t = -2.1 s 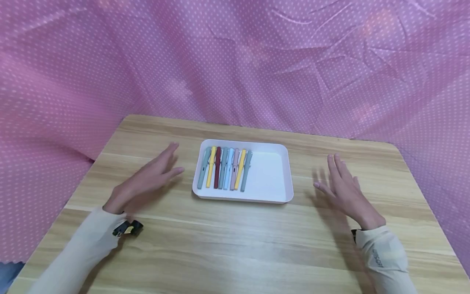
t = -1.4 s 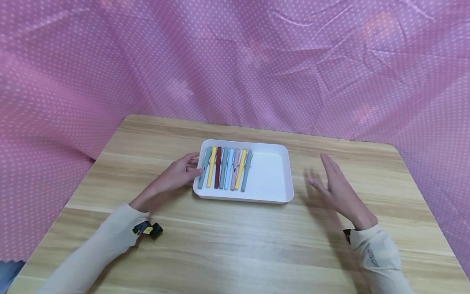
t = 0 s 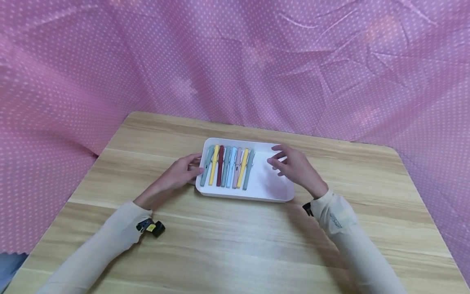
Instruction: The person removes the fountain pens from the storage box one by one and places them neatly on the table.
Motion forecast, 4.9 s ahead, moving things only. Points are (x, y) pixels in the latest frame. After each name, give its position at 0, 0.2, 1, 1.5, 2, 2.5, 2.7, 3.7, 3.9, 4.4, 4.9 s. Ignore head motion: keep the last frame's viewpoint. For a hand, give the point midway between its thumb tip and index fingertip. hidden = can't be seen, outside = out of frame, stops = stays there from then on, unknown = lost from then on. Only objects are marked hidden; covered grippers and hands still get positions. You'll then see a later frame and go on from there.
grey-green fountain pen: (249, 169) (249, 169) (249, 169) (248, 169) (251, 169) (255, 169) (255, 169) (262, 156) (268, 152) (284, 154) (299, 158)
right hand: (267, 155) (261, 152) (249, 159) (247, 165) (248, 166) (250, 166) (251, 166) (257, 155) (263, 150) (280, 151) (294, 156)

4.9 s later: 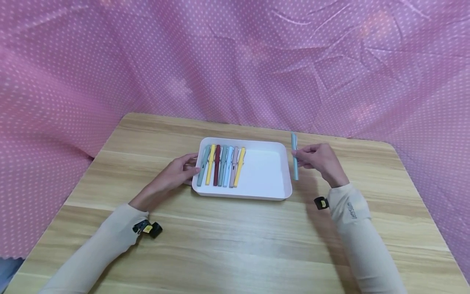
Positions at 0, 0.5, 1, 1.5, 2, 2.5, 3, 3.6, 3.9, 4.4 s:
grey-green fountain pen: (295, 156) (299, 167) (296, 172) (296, 175) (295, 175) (296, 176) (292, 168) stops
right hand: (290, 154) (296, 167) (293, 172) (292, 175) (293, 175) (294, 175) (301, 164) (290, 146) (271, 145) (253, 148)

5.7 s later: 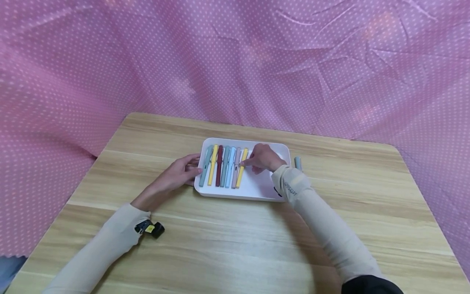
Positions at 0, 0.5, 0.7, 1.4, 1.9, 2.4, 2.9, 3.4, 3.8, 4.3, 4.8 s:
yellow fountain pen: (242, 167) (246, 168) (247, 169) (245, 168) (245, 168) (247, 167) (248, 166) (253, 159) (258, 154) (269, 148) (282, 148)
right hand: (243, 164) (246, 164) (247, 164) (245, 165) (242, 166) (243, 165) (245, 163) (249, 158) (254, 151) (264, 146) (277, 145)

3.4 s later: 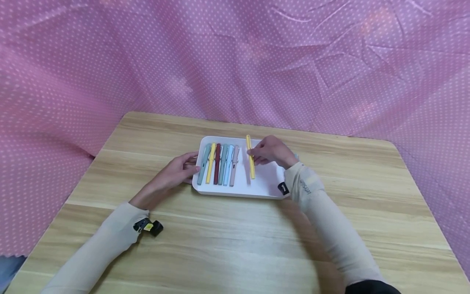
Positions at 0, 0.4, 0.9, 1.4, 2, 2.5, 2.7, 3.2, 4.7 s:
yellow fountain pen: (250, 157) (256, 152) (266, 146) (279, 146) (294, 150) (301, 157) (303, 161) (306, 168) (304, 175)
right hand: (247, 156) (251, 149) (262, 143) (275, 143) (291, 147) (297, 155) (300, 158) (302, 166) (299, 173)

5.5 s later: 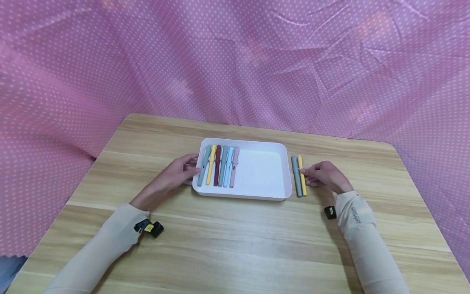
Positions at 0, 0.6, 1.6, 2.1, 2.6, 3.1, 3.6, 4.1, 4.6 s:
right hand: (299, 174) (301, 175) (303, 155) (286, 149) (264, 147) (251, 150) (240, 156) (234, 162) (233, 163)

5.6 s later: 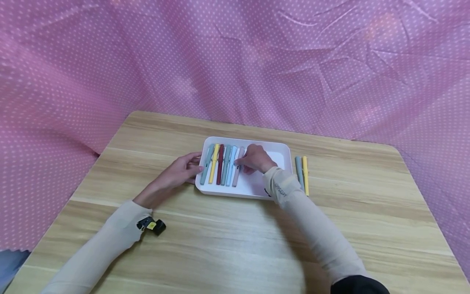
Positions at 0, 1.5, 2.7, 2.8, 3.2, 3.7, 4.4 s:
pink fountain pen: (239, 167) (241, 167) (262, 155) (264, 155) (281, 156) (298, 160) (310, 167)
right hand: (236, 164) (237, 164) (257, 151) (260, 151) (276, 152) (293, 155) (307, 164)

